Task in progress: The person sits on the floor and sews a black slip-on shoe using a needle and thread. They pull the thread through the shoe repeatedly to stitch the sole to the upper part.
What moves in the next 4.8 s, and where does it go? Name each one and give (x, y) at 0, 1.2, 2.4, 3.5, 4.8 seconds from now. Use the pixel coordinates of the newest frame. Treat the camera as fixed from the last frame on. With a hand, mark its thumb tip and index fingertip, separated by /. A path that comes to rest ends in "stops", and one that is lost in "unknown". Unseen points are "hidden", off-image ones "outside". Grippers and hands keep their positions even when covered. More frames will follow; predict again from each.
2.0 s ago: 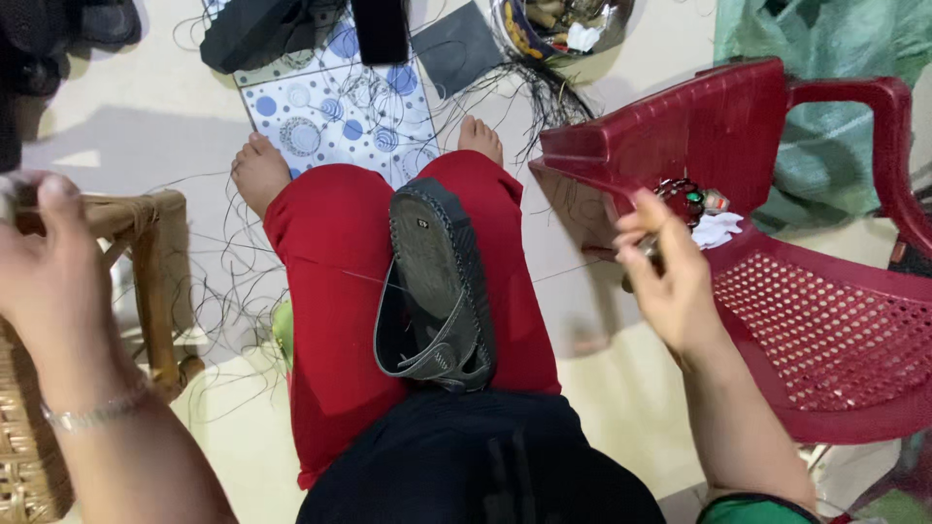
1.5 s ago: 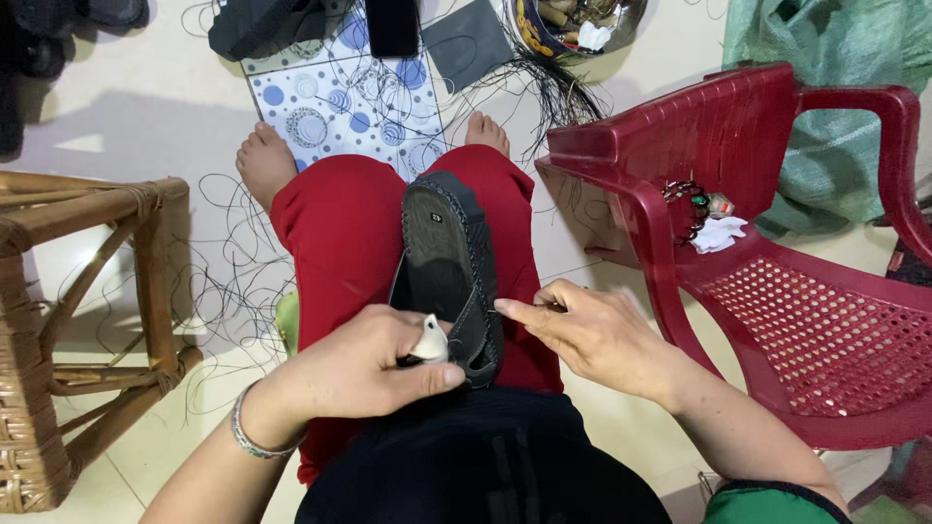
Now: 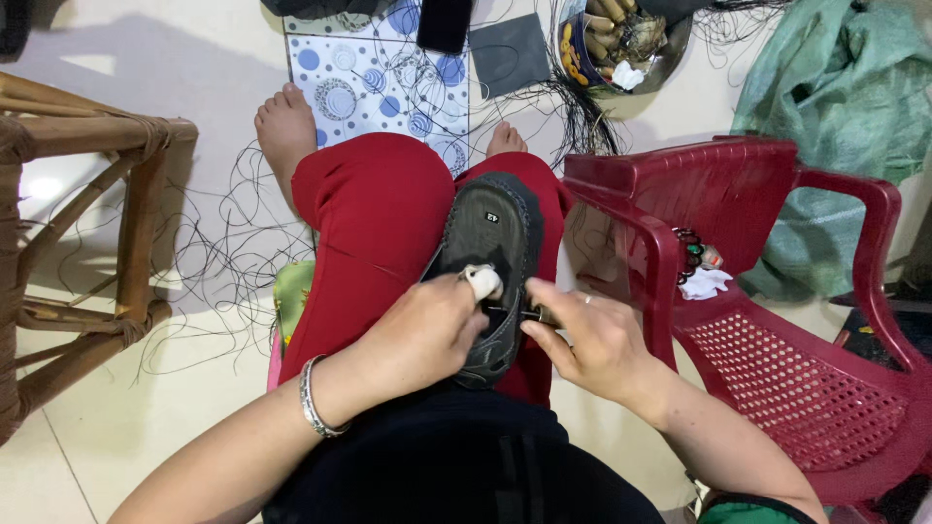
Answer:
wooden-handled stitching awl: (533, 311) (607, 347) (590, 326) hidden (575, 330)
black sewing thread: (382, 268) hidden (552, 322) hidden hidden
left hand: (492, 321)/(474, 321) (499, 352)/(477, 295) (417, 289)/(416, 255) (472, 293)/(503, 293) (489, 360)/(458, 331)
right hand: (533, 324)/(531, 286) (560, 344)/(562, 346) (560, 333)/(551, 332) (622, 307)/(646, 283) (569, 342)/(528, 321)

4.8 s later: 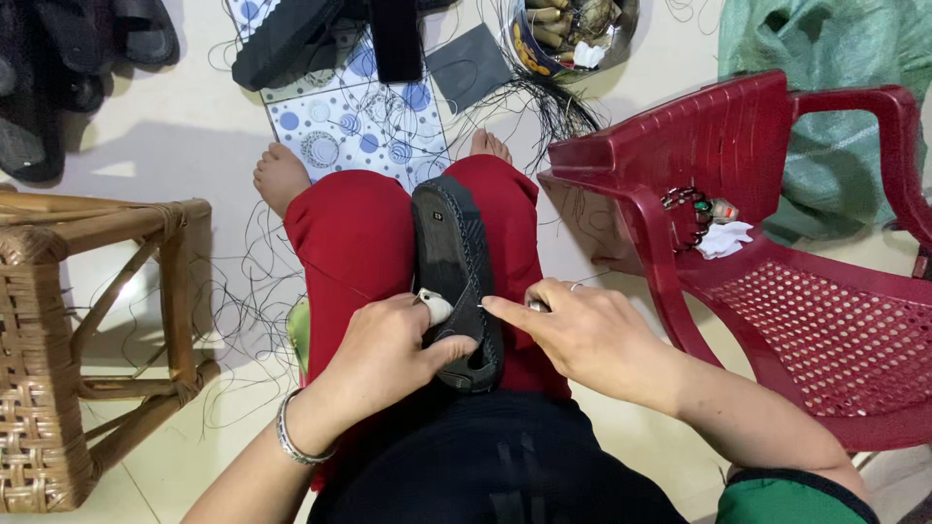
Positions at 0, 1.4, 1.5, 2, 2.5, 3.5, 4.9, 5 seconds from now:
wooden-handled stitching awl: (534, 304) (593, 337) (587, 313) (543, 323) (553, 310) (576, 282) (523, 289) (508, 289)
black sewing thread: hidden (518, 322) (513, 327) (547, 304) (574, 287) (352, 259) (347, 337) (346, 341)
left hand: (467, 351)/(438, 330) (292, 240)/(289, 227) (273, 238)/(270, 205) (435, 316)/(430, 316) (228, 238)/(229, 230) (120, 141)/(154, 165) (507, 410)/(464, 409) (500, 399)/(475, 394)
right hand: (533, 317)/(487, 305) (565, 348)/(560, 340) (534, 330)/(564, 318) (514, 316)/(505, 300) (821, 175)/(787, 177) (568, 240)/(564, 276) (537, 294)/(504, 291) (534, 298)/(506, 293)

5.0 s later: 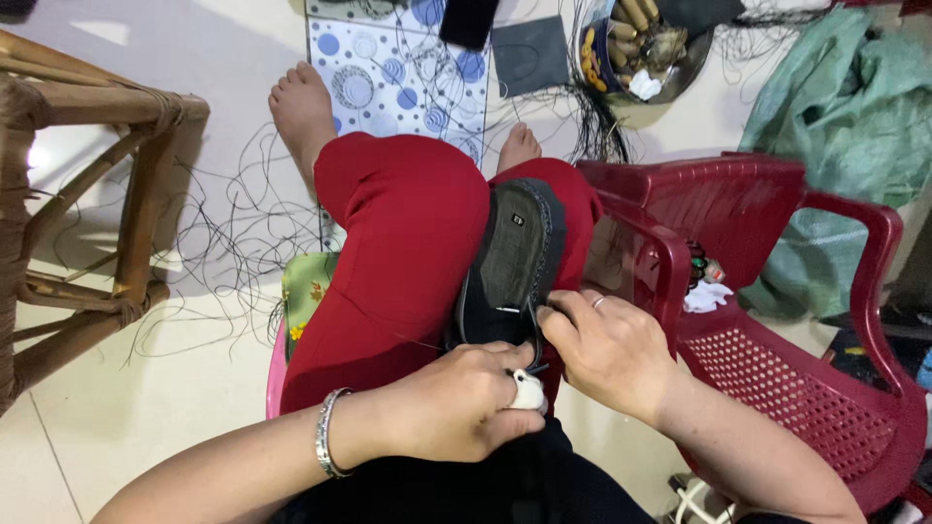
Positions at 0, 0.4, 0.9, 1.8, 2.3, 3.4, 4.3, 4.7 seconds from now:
black slip-on sandal: (510, 284) (516, 274) (521, 287) (522, 284) (515, 285) (511, 289) (517, 287) (508, 304)
wooden-handled stitching awl: (550, 309) (553, 305) (567, 312) (592, 326) (545, 315) (647, 320) hidden hidden
black sewing thread: (382, 322) (385, 298) (389, 269) hidden hidden hidden hidden (597, 329)
left hand: (539, 425)/(509, 412) (507, 368)/(499, 364) (498, 314)/(487, 319) (515, 324)/(516, 293) (492, 311)/(500, 245) (522, 374)/(506, 386) (494, 326)/(487, 309) (452, 353)/(393, 372)
right hand: (575, 324)/(549, 312) (550, 325)/(569, 324) (584, 333)/(557, 289) (589, 341)/(553, 316) (542, 325)/(550, 311) (614, 306)/(610, 323) (724, 248)/(716, 254) (820, 282)/(836, 266)

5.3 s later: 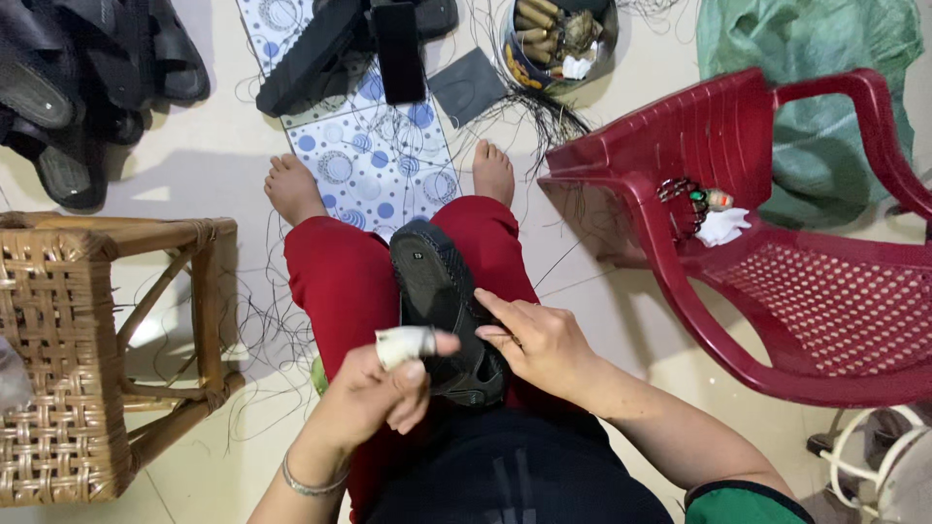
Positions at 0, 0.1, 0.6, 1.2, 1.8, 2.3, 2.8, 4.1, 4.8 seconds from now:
black slip-on sandal: (446, 309) (452, 316) (457, 307) (457, 307) (460, 292) (458, 288) (468, 295) (455, 296) (455, 296)
wooden-handled stitching awl: hidden hidden hidden hidden (530, 301) hidden hidden hidden (548, 250)
left hand: (422, 367)/(453, 340) (412, 339)/(440, 307) (220, 210)/(233, 193) (407, 320)/(388, 279) (472, 340)/(457, 327) (469, 338)/(440, 342) (457, 316)/(456, 298) (398, 311)/(381, 288) (312, 216)/(358, 255)
right hand: (482, 328)/(481, 293) (492, 333)/(489, 297) (559, 299)/(540, 331) (534, 314)/(505, 289) (529, 317)/(493, 301) (495, 310)/(487, 299) (513, 306)/(495, 291) (809, 181)/(842, 166) (540, 250)/(535, 300)

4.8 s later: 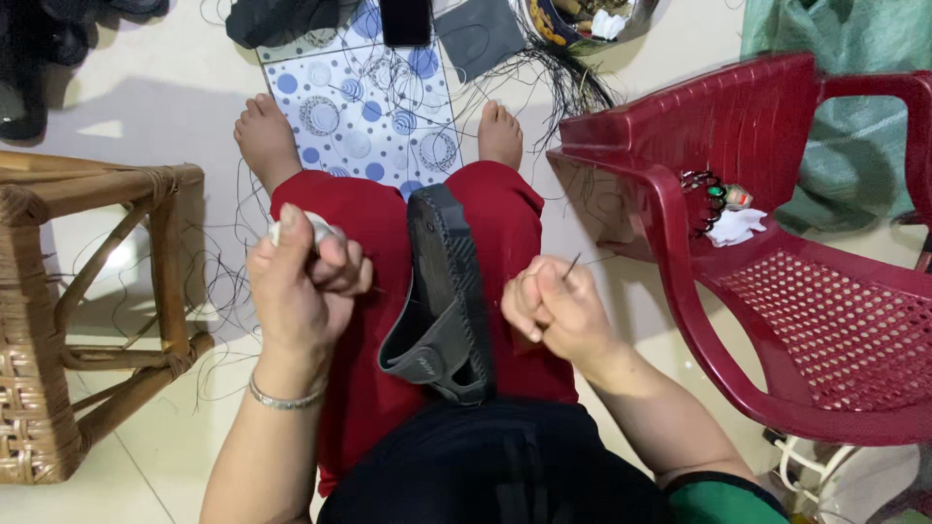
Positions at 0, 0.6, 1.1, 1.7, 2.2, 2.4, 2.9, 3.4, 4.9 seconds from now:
black slip-on sandal: (441, 295) (461, 292) (465, 286) (451, 293) (454, 301) (454, 301) (454, 301) (460, 301) (451, 293)
wooden-handled stitching awl: (562, 279) (540, 308) (545, 319) (502, 308) (566, 299) (594, 295) (582, 342) (613, 374) hidden
black sewing thread: hidden hidden hidden hidden (510, 304) (512, 310) (498, 345) hidden (384, 272)
left hand: (282, 217)/(338, 267) (473, 362)/(432, 333) (487, 352)/(455, 372) (429, 380)/(432, 377) (429, 312)/(430, 292) (383, 305)/(396, 293) (412, 316)/(412, 289) (446, 332)/(440, 308) (271, 161)/(303, 125)
right hand: (554, 280)/(539, 333) (528, 338)/(491, 309) (556, 334)/(502, 302) (505, 322)/(492, 288) (589, 307)/(555, 261) (568, 317)/(550, 293) (534, 346)/(537, 357) (565, 394)/(558, 385) (511, 337)/(505, 314)

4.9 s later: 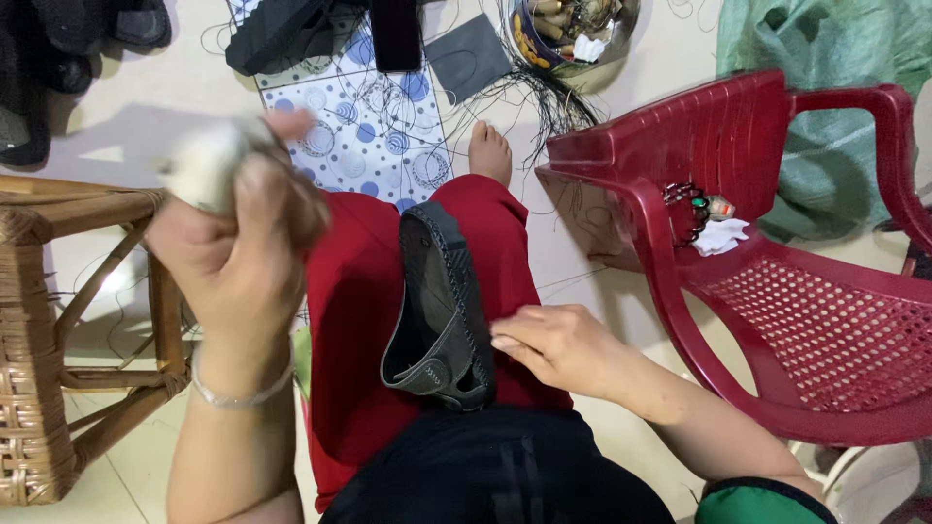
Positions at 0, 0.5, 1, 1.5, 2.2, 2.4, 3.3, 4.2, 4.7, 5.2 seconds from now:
wooden-handled stitching awl: hidden (563, 287) (527, 318) (469, 317) (565, 327) (569, 321) hidden (619, 242) (527, 306) (479, 310)
black sewing thread: (371, 279) (358, 262) (335, 301) (389, 312) (468, 327) (487, 331) hidden (355, 294) (338, 306) (342, 312)
left hand: (262, 174)/(292, 141) (178, 154)/(210, 167) (462, 361)/(428, 340) (438, 371)/(407, 366) (369, 287)/(366, 254) (352, 278)/(353, 262) (213, 266)/(252, 294) (250, 233)/(227, 226) (468, 354)/(434, 353) (467, 343)/(441, 374)
right hand: (498, 343)/(492, 321) (538, 258)/(535, 276) (534, 334)/(478, 314) (475, 328)/(476, 318) (568, 332)/(570, 321) (512, 335)/(544, 325) (594, 249)/(592, 225) (600, 252)/(604, 197) (516, 326)/(480, 313) (491, 321)/(496, 313)

